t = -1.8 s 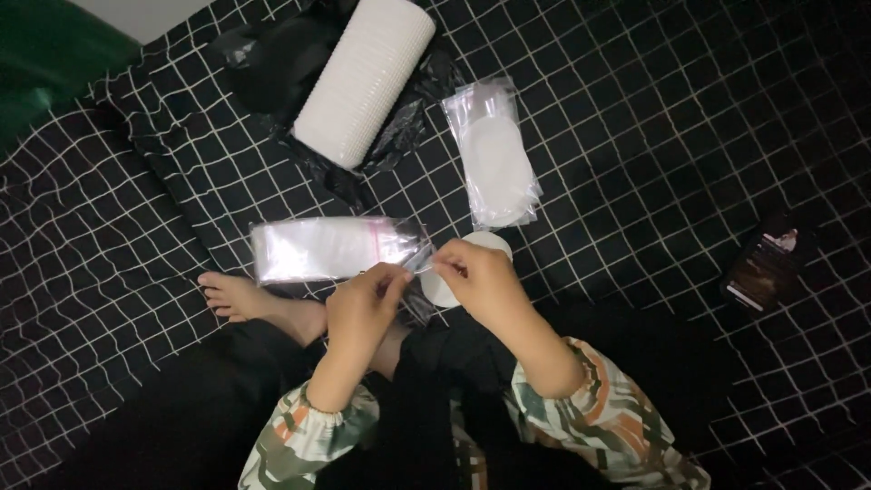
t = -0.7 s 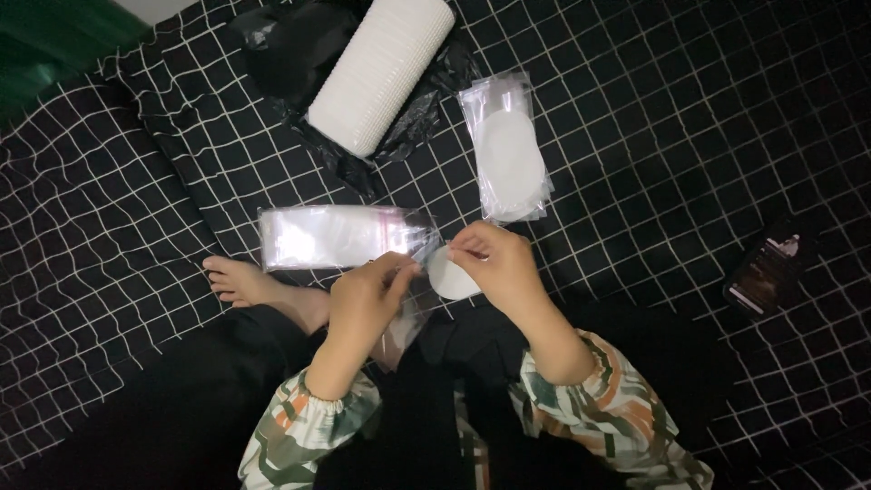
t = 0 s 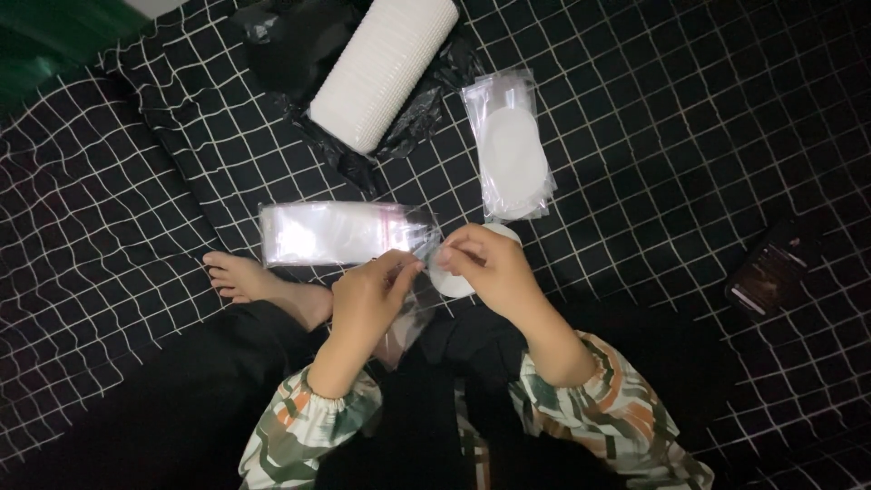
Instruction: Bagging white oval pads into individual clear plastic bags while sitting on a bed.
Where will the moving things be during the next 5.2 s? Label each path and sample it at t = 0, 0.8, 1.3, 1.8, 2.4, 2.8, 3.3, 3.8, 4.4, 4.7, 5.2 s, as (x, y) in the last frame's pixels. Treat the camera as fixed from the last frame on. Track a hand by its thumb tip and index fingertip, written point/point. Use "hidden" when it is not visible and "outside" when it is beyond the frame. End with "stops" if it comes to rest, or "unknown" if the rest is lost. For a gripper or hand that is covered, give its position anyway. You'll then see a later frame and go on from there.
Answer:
clear plastic bag: (411, 299) (416, 242) (413, 239) (412, 238) (412, 257) (407, 268) (401, 267) (387, 267) stops
left hand: (418, 267)/(413, 265) (373, 253)/(364, 226) (373, 251)/(352, 210) (363, 244)/(341, 207) (446, 309)/(436, 227) (435, 287)/(424, 231) (423, 275)/(406, 230) (399, 265)/(380, 217) (396, 265)/(375, 217) stops
right hand: (442, 254)/(437, 249) (472, 229)/(491, 176) (475, 232)/(506, 165) (482, 225)/(500, 165) (460, 244)/(458, 185) (454, 256)/(441, 199) (535, 202)/(529, 178) (451, 297)/(445, 268) (453, 290)/(447, 269) (457, 268)/(460, 264) (442, 291)/(448, 266)

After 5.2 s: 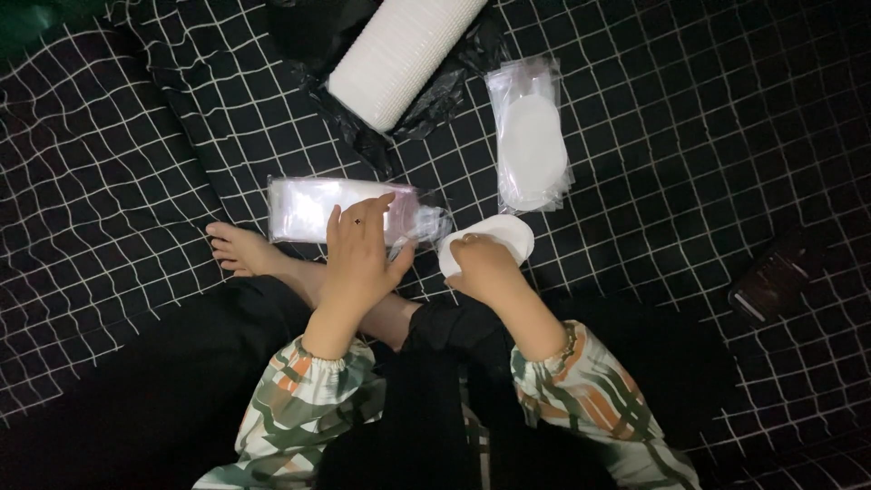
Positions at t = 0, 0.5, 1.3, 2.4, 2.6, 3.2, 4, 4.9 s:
clear plastic bag: (395, 249) (395, 249) (390, 249) (391, 250) (392, 249) (403, 249) (406, 251) (413, 246)
white oval pad: (486, 246) (485, 246) (484, 238) (486, 221) (498, 207) (483, 224) (472, 246) (475, 247)
left hand: (406, 246)/(391, 196) (411, 245)/(392, 196) (404, 247)/(387, 196) (403, 249)/(388, 196) (404, 248)/(390, 197) (411, 251)/(403, 204) (405, 266)/(406, 208) (409, 268)/(419, 214)
right hand: (451, 278)/(457, 253) (447, 280)/(454, 250) (484, 237)/(481, 240) (518, 213)/(521, 207) (530, 199)/(531, 192) (516, 210)/(518, 203) (500, 221)/(490, 216) (473, 229)/(466, 231)

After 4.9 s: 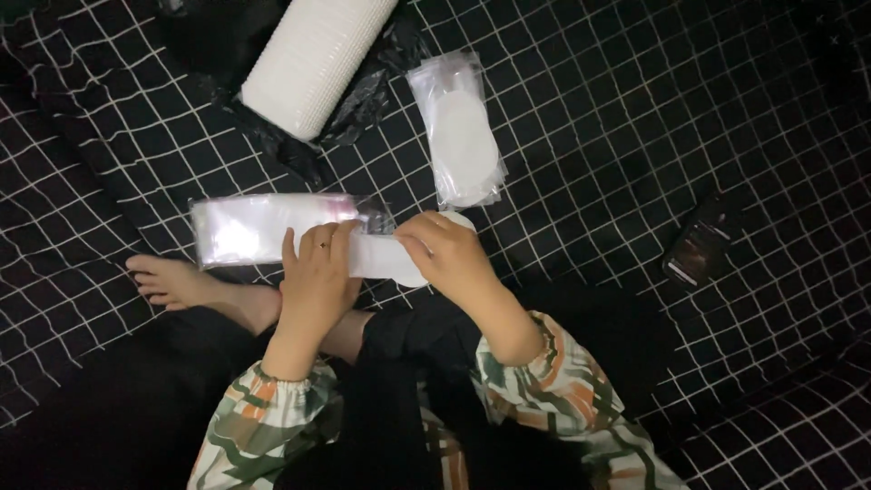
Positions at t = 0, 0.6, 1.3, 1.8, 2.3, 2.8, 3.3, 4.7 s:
clear plastic bag: (350, 256) (352, 258) (346, 264) (326, 269) (342, 237) (340, 239) (333, 244) (325, 224)
white oval pad: (388, 256) (364, 257) (348, 264) (319, 269) (335, 238) (331, 241) (322, 246) (307, 224)
left hand: (349, 279)/(351, 223) (363, 286)/(359, 226) (364, 282)/(360, 225) (369, 279)/(371, 229) (234, 218)/(200, 191) (258, 226)/(267, 198) (262, 229)/(272, 204) (264, 228)/(255, 202)
right hand: (403, 233)/(396, 236) (376, 246)/(371, 239) (374, 252)/(371, 244) (370, 256)/(368, 245) (386, 230)/(383, 223) (381, 238)/(381, 222) (377, 245)/(374, 231) (385, 222)/(390, 208)

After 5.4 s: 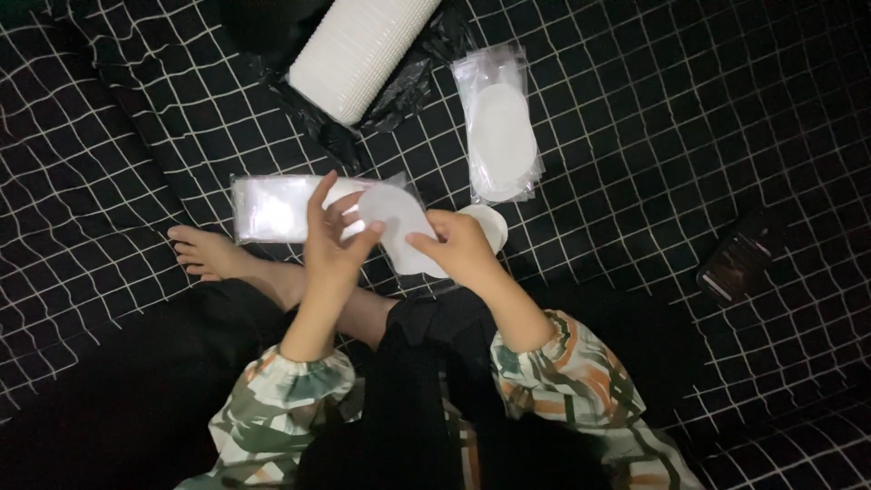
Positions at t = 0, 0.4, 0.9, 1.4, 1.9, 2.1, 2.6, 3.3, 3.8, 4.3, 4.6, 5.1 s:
clear plastic bag: (408, 235) (413, 229) (411, 238) (383, 206) (448, 211) (488, 201) (492, 118) (498, 123) stops
white oval pad: (401, 229) (406, 220) (405, 225) (369, 203) (440, 212) (480, 202) (494, 132) (501, 137) stops
left hand: (384, 227)/(330, 178) (393, 228)/(378, 202) (388, 221)/(385, 206) (329, 208)/(315, 192) (432, 223)/(438, 163) (455, 192)/(458, 185) (494, 153)/(485, 145) (526, 144)/(515, 96) (542, 144)/(521, 93) (538, 118)/(524, 88) (423, 150)/(406, 128) (373, 210)/(369, 186)
right hand: (407, 238)/(409, 224) (416, 220)/(418, 212) (425, 217)/(422, 217) (450, 203)/(452, 192) (507, 211)/(501, 208) (562, 189)/(569, 163) (627, 159)/(659, 134) (637, 165)/(661, 139) (629, 166)/(652, 138) (627, 160)/(650, 134) (624, 154)/(638, 133) (554, 159)/(560, 139)

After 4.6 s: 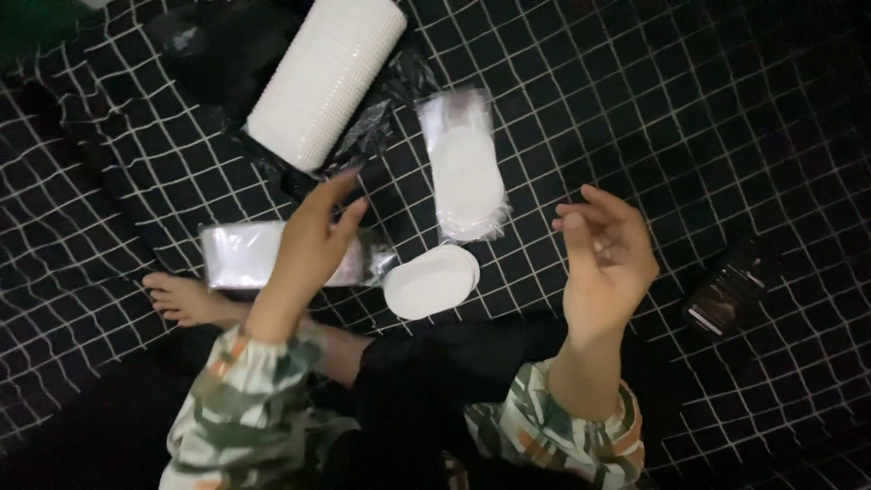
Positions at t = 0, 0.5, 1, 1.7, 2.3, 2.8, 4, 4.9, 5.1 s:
stack of empty plastic bags: (293, 255) (293, 255) (294, 253) (360, 286) (362, 277) (333, 250) (294, 241) stops
clear plastic bag: hidden hidden hidden (380, 273) (402, 253) (567, 206) (412, 252) (382, 282) (381, 282)
left hand: (372, 202)/(358, 177) (337, 253)/(332, 230) (310, 234)/(313, 231) (364, 267)/(366, 264) (364, 266)/(366, 261) (322, 240)/(323, 234) (397, 269)/(400, 271) (378, 286)/(382, 281) (380, 286)/(384, 283)
right hand: (571, 211)/(585, 189) (502, 213)/(506, 194) (487, 220)/(491, 200) (420, 259)/(425, 234) (452, 237)/(453, 227) (572, 206)/(587, 198) (456, 245)/(458, 234) (428, 267)/(421, 237) (425, 276)/(418, 241)

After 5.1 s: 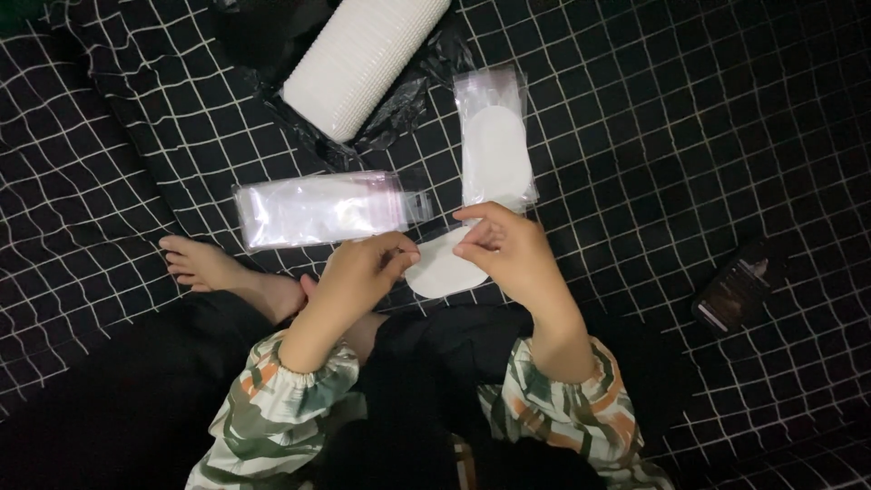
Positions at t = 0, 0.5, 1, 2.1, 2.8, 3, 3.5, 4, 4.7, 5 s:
clear plastic bag: (415, 255) (422, 249) (422, 250) (417, 243) (423, 232) (422, 222) (420, 219) (421, 219) (430, 216) (441, 228)
left hand: (413, 258)/(416, 257) (419, 258)/(421, 258) (420, 257)/(422, 257) (364, 227)/(362, 225) (382, 234)/(381, 221) (378, 231)/(376, 212) (376, 231)/(368, 204) (373, 227)/(364, 204) (396, 234)/(364, 186) (462, 280)/(459, 192)
right hand: (460, 251)/(455, 216) (472, 233)/(480, 192) (468, 230)/(475, 197) (489, 221)/(502, 161) (498, 210)/(509, 160) (498, 209)/(508, 161) (494, 214)/(509, 160) (491, 219)/(509, 156) (491, 218)/(504, 156) (489, 221)/(493, 158)

